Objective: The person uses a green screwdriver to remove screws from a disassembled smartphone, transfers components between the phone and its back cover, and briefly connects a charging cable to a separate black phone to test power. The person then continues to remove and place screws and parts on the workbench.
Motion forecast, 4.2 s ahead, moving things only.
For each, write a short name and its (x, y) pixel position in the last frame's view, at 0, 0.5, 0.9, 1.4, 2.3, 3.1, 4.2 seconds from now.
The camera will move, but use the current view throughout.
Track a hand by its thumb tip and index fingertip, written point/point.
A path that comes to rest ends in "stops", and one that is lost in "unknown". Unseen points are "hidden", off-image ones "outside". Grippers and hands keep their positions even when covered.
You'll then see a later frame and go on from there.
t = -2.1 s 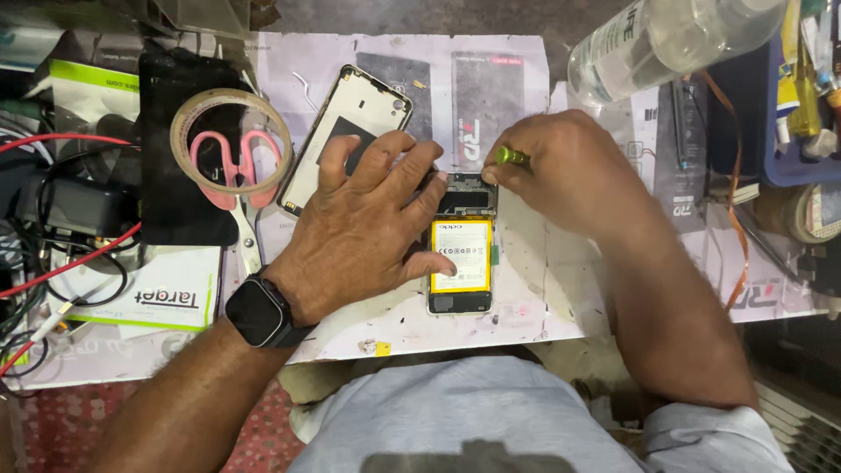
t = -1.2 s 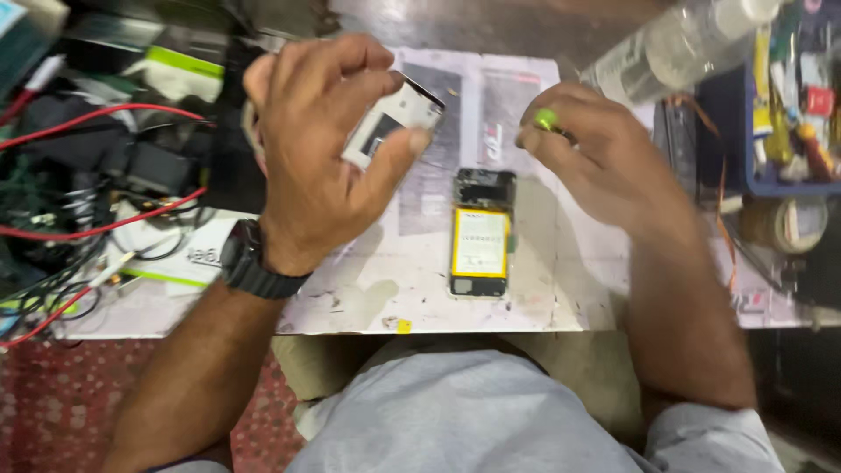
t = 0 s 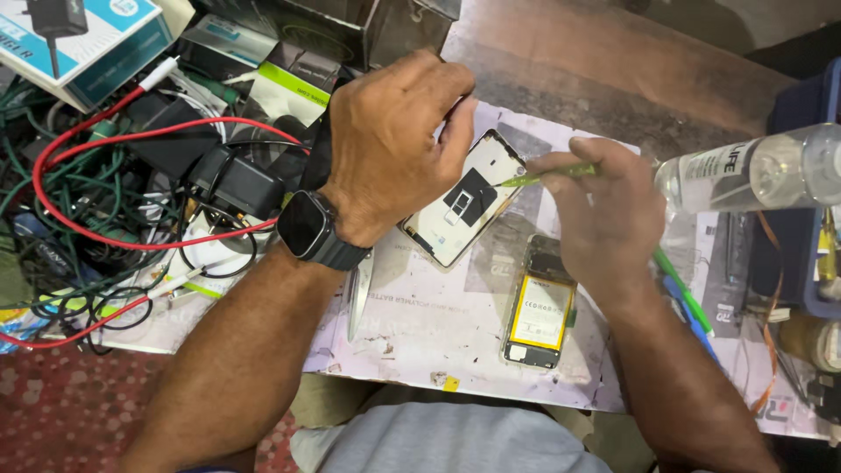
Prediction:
green screwdriver: (547, 175) (537, 174) (572, 170) (639, 167) (642, 177) (633, 178) (638, 192)
left hand: (469, 95)/(462, 93) (463, 101)/(464, 96) (481, 147)/(488, 128) (509, 183)/(518, 158) (517, 190)/(510, 180) (517, 192)/(507, 187) (524, 201)/(507, 196)
right hand: (548, 174)/(581, 143) (543, 172)/(572, 140) (584, 166)/(620, 140) (660, 163)/(707, 142) (665, 174)/(717, 153) (646, 170)/(701, 146) (646, 187)/(712, 168)

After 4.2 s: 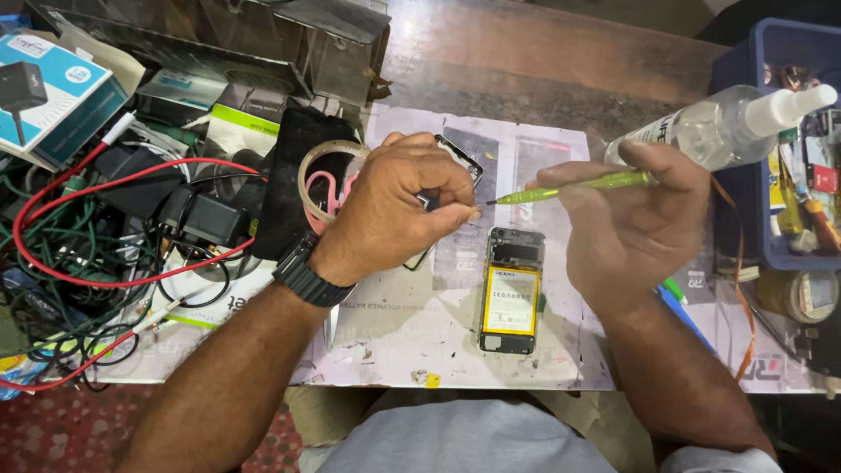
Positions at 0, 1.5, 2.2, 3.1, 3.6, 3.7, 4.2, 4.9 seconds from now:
green screwdriver: (573, 189) (557, 190) (602, 257) (581, 237) (576, 233) (576, 233) (566, 235) (550, 233)
left hand: (472, 214)/(454, 211) (469, 206)/(450, 207) (488, 277)/(500, 247) (495, 297)/(508, 239) (493, 299)/(507, 240) stops
right hand: (581, 184)/(631, 158) (551, 187)/(609, 160) (599, 258)/(663, 238) (575, 237)/(619, 211) (566, 234)/(614, 208) (568, 235)/(613, 210) (562, 236)/(598, 210) (544, 232)/(560, 204)

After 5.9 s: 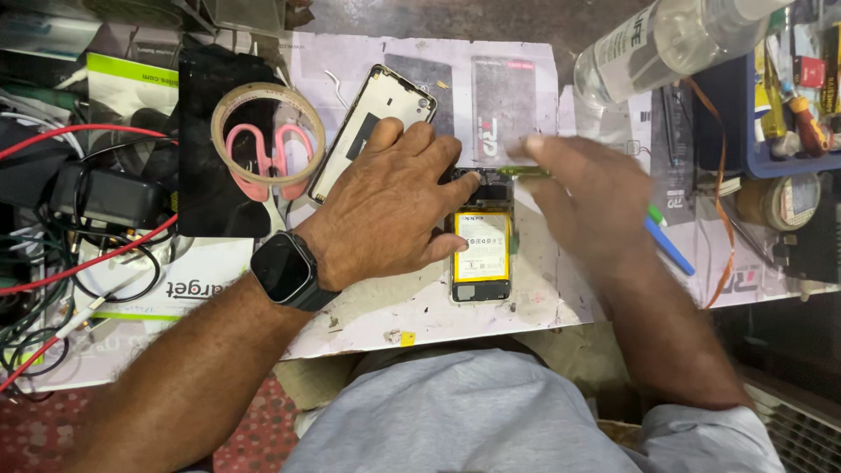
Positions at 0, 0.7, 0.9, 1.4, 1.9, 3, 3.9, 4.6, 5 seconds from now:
green screwdriver: (523, 171) (517, 168) (530, 163) (527, 164) (527, 162) (524, 160) (470, 139) (395, 145) (407, 144)
left hand: (460, 253)/(472, 179) (460, 253)/(473, 180) (461, 252)/(475, 179) (462, 251)/(474, 180) (464, 252)/(476, 181) (457, 248)/(473, 178) outside/(223, 16) (235, 11)/(219, 31) (315, 59)/(299, 53)
right hand: (521, 177)/(526, 145) (519, 165)/(530, 137) (539, 164)/(550, 131) (530, 164)/(543, 128) (532, 158)/(544, 118) (524, 163)/(536, 125) (463, 141)/(483, 96) (399, 141)/(390, 96) (407, 139)/(403, 95)

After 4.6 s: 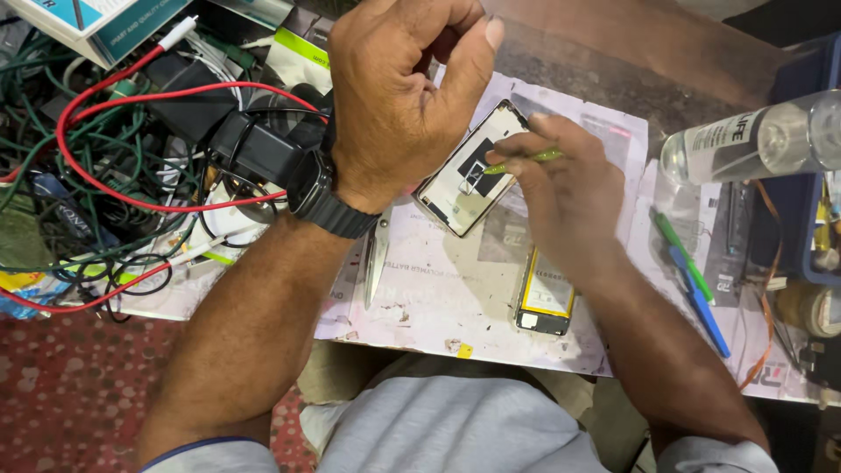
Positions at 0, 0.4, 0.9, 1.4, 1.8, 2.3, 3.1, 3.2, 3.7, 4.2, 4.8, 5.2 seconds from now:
green screwdriver: (520, 162) (532, 163) (608, 179) (633, 187) (625, 196) (620, 191) (634, 175) (627, 167) (648, 168) (651, 173) (646, 170) (643, 175)
left hand: (489, 20)/(471, 31) (509, 72)/(497, 65) (529, 204)/(521, 174) (524, 192)/(526, 178) (527, 196)/(520, 178) (520, 191)/(517, 177) (537, 177)/(520, 170) (538, 167)/(523, 162) (564, 173)/(537, 159) (564, 177)/(535, 162) stops
right hand: (518, 160)/(538, 119) (526, 160)/(551, 120) (594, 187)/(622, 136) (602, 194)/(655, 153) (599, 199)/(654, 161) (601, 192)/(654, 153) (609, 180)/(675, 140) (605, 171)/(672, 132) (636, 166)/(707, 137) (642, 172)/(705, 146) (636, 171)/(698, 145) (633, 175)/(703, 143)

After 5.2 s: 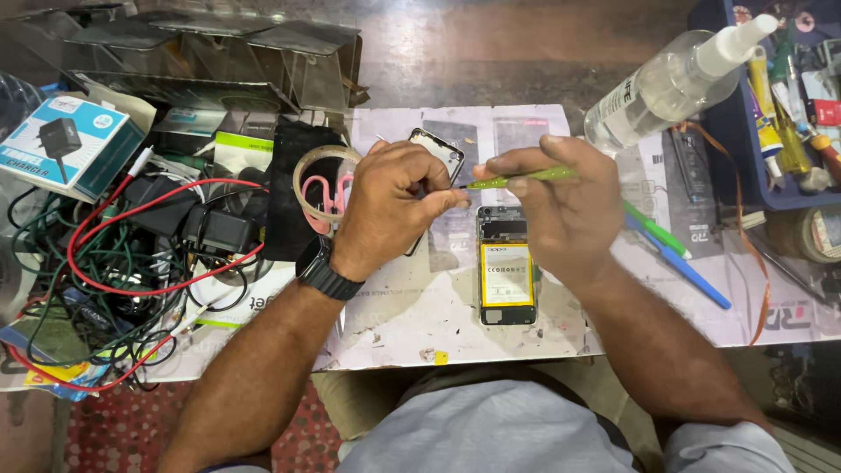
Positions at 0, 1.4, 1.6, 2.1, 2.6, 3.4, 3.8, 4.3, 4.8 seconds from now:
green screwdriver: (520, 179) (575, 217) (573, 213) (571, 212) (562, 208) stops
left hand: (466, 201)/(436, 196) (459, 285)/(477, 226) (458, 286)/(478, 224) (459, 286)/(477, 224) (455, 280)/(478, 224) stops
right hand: (520, 180)/(549, 140) (560, 208)/(589, 173) (561, 206)/(587, 169) (556, 203)/(582, 165) (556, 212)/(577, 171) (554, 210)/(564, 176) (548, 218)/(561, 185) (552, 206)/(569, 175) (549, 211)/(562, 182)

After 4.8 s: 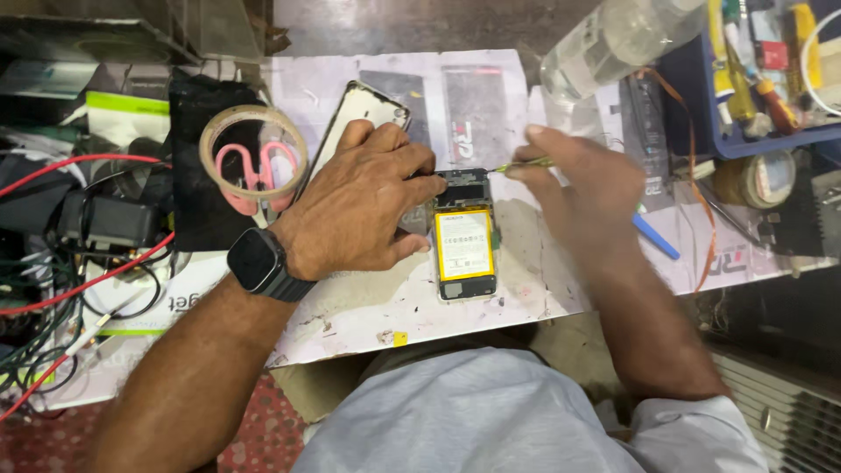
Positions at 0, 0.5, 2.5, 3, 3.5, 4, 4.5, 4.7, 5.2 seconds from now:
green screwdriver: (526, 164) hidden (584, 158) stops
black smartphone: hidden hidden hidden hidden hidden outside outside outside (819, 237)
white charging cable: (804, 63) (804, 63) hidden hidden outside outside (836, 108) stops
left hand: (420, 248)/(440, 184) (414, 238)/(446, 174) (536, 142)/(533, 100) (590, 137)/(596, 94) (640, 410)/(684, 352) outside outside outside outside
right hand: (514, 166)/(528, 134) (500, 164)/(512, 130) unknown

